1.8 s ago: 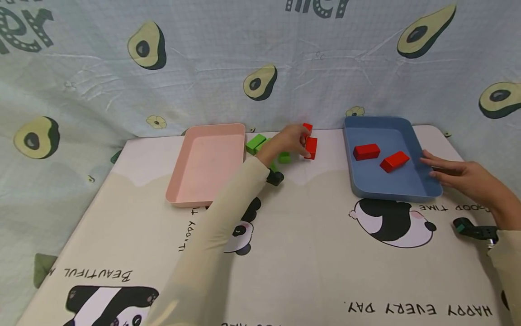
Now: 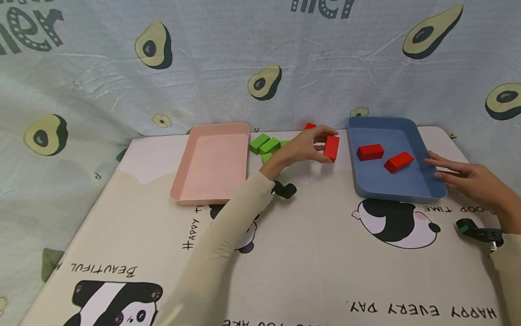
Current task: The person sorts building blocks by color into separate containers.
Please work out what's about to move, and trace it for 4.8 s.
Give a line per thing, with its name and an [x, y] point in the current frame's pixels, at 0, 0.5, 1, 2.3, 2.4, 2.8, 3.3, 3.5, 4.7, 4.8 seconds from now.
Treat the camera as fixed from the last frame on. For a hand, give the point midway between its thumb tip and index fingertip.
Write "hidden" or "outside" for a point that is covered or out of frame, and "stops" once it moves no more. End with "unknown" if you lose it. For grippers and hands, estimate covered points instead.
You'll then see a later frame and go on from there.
red block: [331, 148] [337, 150] [344, 153] [364, 158] [364, 158] [369, 159] [372, 161] [372, 161] [377, 162] [378, 162]
left hand: [332, 148] [336, 150] [343, 154] [362, 159] [362, 159] [367, 159] [369, 161] [370, 161] [376, 162] [377, 162]

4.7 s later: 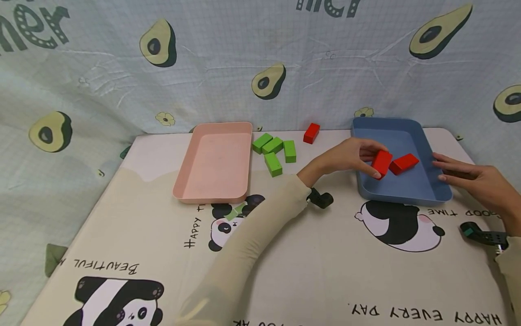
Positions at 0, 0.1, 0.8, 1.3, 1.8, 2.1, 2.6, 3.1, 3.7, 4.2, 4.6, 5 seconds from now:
red block: [382, 163] [383, 163] [385, 163] [383, 165] [382, 165] [382, 165] [388, 164] [393, 163] [397, 164] [405, 167] [412, 170] [416, 167]
left hand: [380, 163] [381, 163] [383, 164] [382, 166] [380, 166] [382, 166] [387, 165] [394, 163] [398, 165] [404, 168] [410, 172] [414, 168]

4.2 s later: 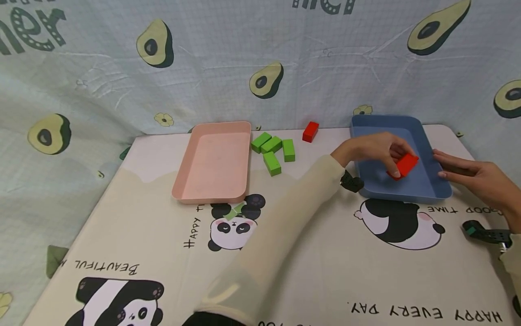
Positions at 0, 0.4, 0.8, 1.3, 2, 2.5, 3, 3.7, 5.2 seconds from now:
red block: [405, 165] [412, 168] [416, 164] [416, 168] [413, 179] stops
left hand: [404, 166] [409, 170] [414, 166] [414, 169] [404, 154] [330, 136] [309, 131] [306, 126] [318, 133]

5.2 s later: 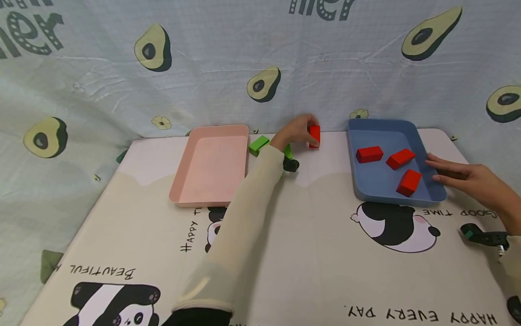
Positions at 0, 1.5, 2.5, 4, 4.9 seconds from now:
red block: [314, 136] [335, 139] [348, 153] [381, 170] [386, 172]
left hand: [315, 136] [339, 141] [351, 156] [385, 172] [392, 174]

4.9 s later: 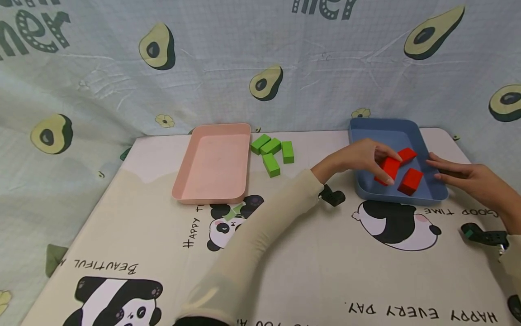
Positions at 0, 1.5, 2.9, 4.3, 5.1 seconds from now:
left hand: [393, 173] [395, 172] [398, 168] [396, 166] [356, 168]

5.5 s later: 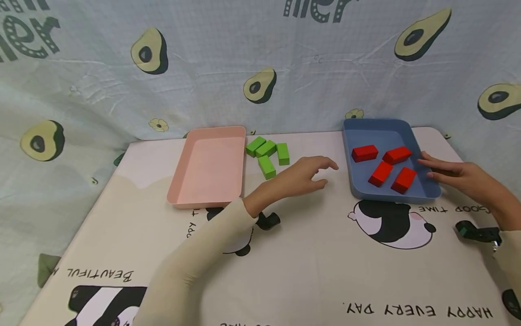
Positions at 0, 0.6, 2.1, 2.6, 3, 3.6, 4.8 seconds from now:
green block: [267, 167] [267, 167] [267, 167] [267, 167] [267, 167] [267, 167] [266, 179]
left hand: [329, 175] [297, 176] [178, 150] [166, 162] [173, 168] [176, 171] [176, 172]
right hand: [417, 167] [417, 168] [354, 168] [308, 168] [285, 167] [270, 167] [262, 178]

